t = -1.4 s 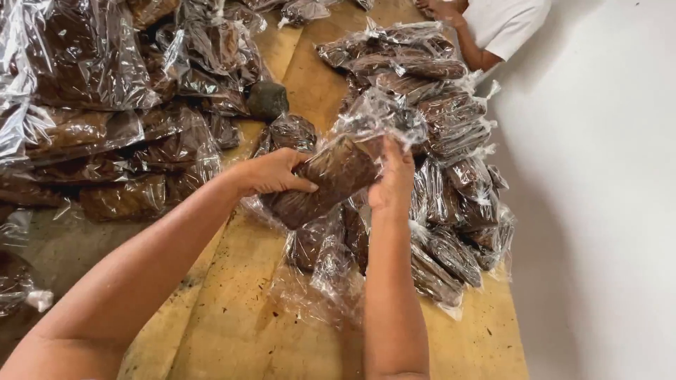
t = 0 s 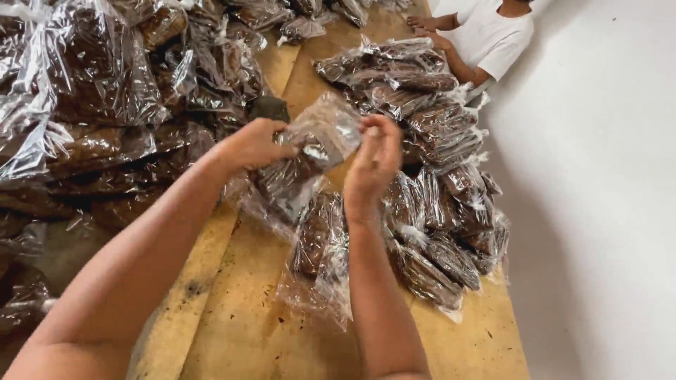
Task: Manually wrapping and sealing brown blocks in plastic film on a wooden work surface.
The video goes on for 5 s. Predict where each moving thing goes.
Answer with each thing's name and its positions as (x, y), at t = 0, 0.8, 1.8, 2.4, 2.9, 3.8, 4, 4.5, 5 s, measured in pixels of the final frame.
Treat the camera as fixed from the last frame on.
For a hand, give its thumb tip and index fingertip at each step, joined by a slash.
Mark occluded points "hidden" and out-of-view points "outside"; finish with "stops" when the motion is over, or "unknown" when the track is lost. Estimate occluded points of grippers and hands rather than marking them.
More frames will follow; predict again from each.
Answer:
brown block in clear plastic bag: (296, 167) (278, 180) (314, 147) (349, 127) (346, 114) (329, 118) (309, 88) (325, 125) (301, 148)
left hand: (297, 163)/(293, 149) (277, 177)/(267, 159) (312, 146)/(313, 130) (294, 120)/(295, 117) (294, 92)/(293, 92) (330, 140)/(322, 119) (316, 113)/(306, 97) (309, 103)/(301, 120) (316, 100)/(314, 102)
right hand: (372, 128)/(364, 117) (274, 156)/(281, 140) (361, 129)/(348, 131) (395, 119)/(397, 126) (393, 102)/(393, 108) (383, 104)/(367, 101) (319, 132)/(321, 125) (327, 127)/(329, 122) (308, 149)/(313, 137)

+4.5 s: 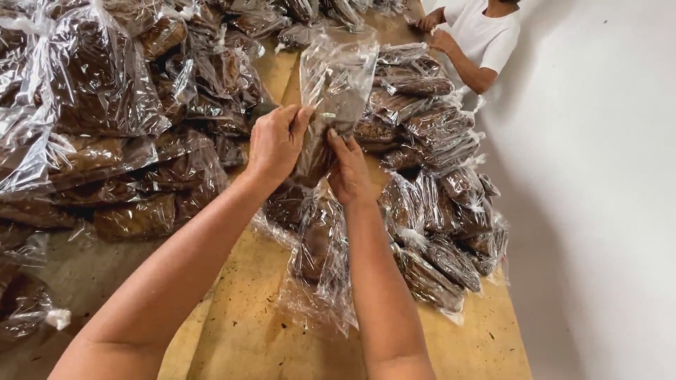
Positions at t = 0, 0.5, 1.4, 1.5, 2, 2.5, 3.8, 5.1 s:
brown block in clear plastic bag: (325, 132) (303, 156) (310, 191) (310, 194) (286, 200) (277, 181) stops
left hand: (310, 111)/(301, 127) (316, 108)/(315, 110) (338, 164)/(346, 157) (337, 169)/(343, 170) (308, 163)/(304, 166) (286, 148)/(277, 154) (277, 140)/(282, 152) (286, 142)/(285, 151)
right hand: (327, 134)/(329, 129) (309, 156)/(313, 144) (310, 134)/(307, 127) (300, 133)/(297, 127) (326, 111)/(324, 106) (247, 192)/(258, 160) (248, 199)/(261, 163) (248, 195)/(265, 157)

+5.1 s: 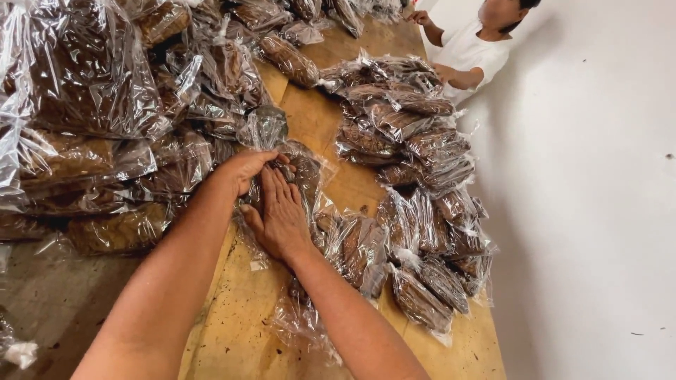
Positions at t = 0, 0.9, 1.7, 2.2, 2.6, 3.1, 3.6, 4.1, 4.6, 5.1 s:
brown block in clear plastic bag: (272, 201) (271, 203) (311, 231) (300, 236) (281, 241) (317, 202) (463, 202) (348, 224) (345, 221) (352, 217)
left hand: (284, 153)/(280, 161) (278, 151)/(280, 160) (358, 208)/(355, 198) (353, 183)/(358, 172) (352, 208)/(317, 225) (365, 177)/(346, 185) (434, 190)/(438, 186) (351, 183)/(351, 174) (362, 152)/(357, 140) (378, 163)/(384, 151)
right hand: (242, 210)/(263, 169) (243, 208)/(264, 168) (319, 157)/(311, 151) (357, 188)/(298, 152) (345, 197)/(329, 178) (390, 175)/(383, 195) (377, 206)/(359, 213) (351, 173)/(347, 175) (398, 154)/(396, 149) (379, 171)/(382, 163)

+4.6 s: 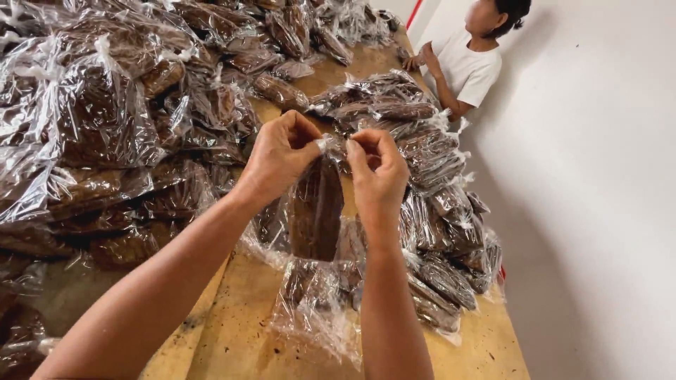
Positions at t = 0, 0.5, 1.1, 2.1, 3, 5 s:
brown block in clear plastic bag: (316, 211) (324, 208) (331, 199) (336, 199) (333, 197) hidden
left hand: (323, 148)/(319, 139) (338, 156)/(343, 146) (350, 161)/(338, 112) (344, 157)/(335, 119) (338, 164)/(353, 154) (83, 80)/(69, 23)
right hand: (353, 146)/(351, 141) (344, 164)/(346, 157) (353, 167)/(349, 162) (353, 158)/(351, 156) (355, 163)/(353, 166) (280, 208)/(294, 183)

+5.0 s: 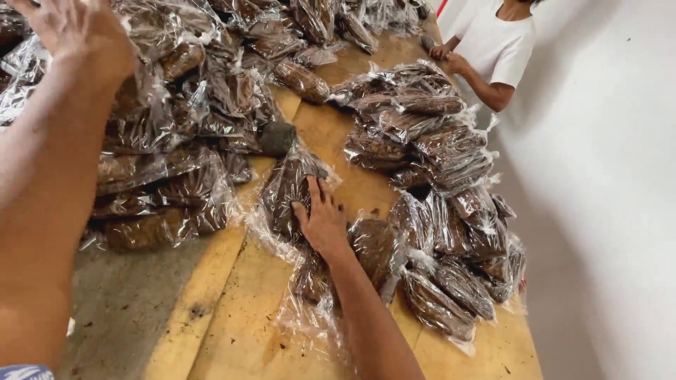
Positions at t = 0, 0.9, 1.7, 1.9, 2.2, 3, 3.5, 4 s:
dark brown block in clear plastic bag: (292, 192) (292, 192) (292, 192) (292, 192) (292, 192) (292, 196) (310, 109) (297, 100)
left hand: (107, 61)/(94, 2) (334, 189)/(339, 164) (324, 192)/(324, 171) (323, 191)/(323, 170) (322, 191)/(324, 171) (305, 151)/(286, 129) (312, 107)/(308, 104) (287, 97)/(265, 120)
right hand: (295, 201)/(311, 176) (335, 195)/(336, 182) (332, 201)/(332, 187) (330, 201)/(331, 188) (328, 202)/(329, 188) (309, 180)/(314, 172) (373, 134)/(374, 137) (348, 146)/(344, 153)

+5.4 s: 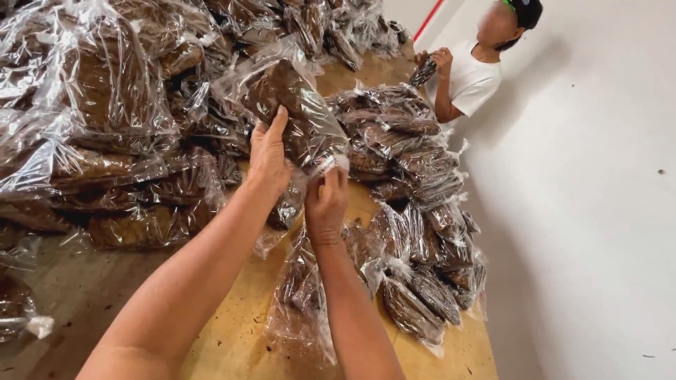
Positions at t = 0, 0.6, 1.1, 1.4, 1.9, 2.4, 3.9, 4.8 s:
dark brown block in clear plastic bag: (294, 114) (303, 113) (330, 117) (342, 116) (326, 123) (326, 135) (335, 151) (308, 195)
left hand: (277, 114)/(273, 119) (301, 102)/(299, 112) (334, 162)/(332, 158) (288, 27)/(286, 11) (306, 106)/(302, 97) (301, 136)/(294, 137) (301, 130)/(277, 102) (336, 160)/(325, 147)
right hand: (314, 175)/(312, 178) (320, 157)/(316, 159) (343, 156)/(340, 148) (365, 152)/(369, 139) (429, 146)/(418, 137) (367, 131)/(367, 125) (341, 145)/(345, 139) (315, 191)/(313, 178)

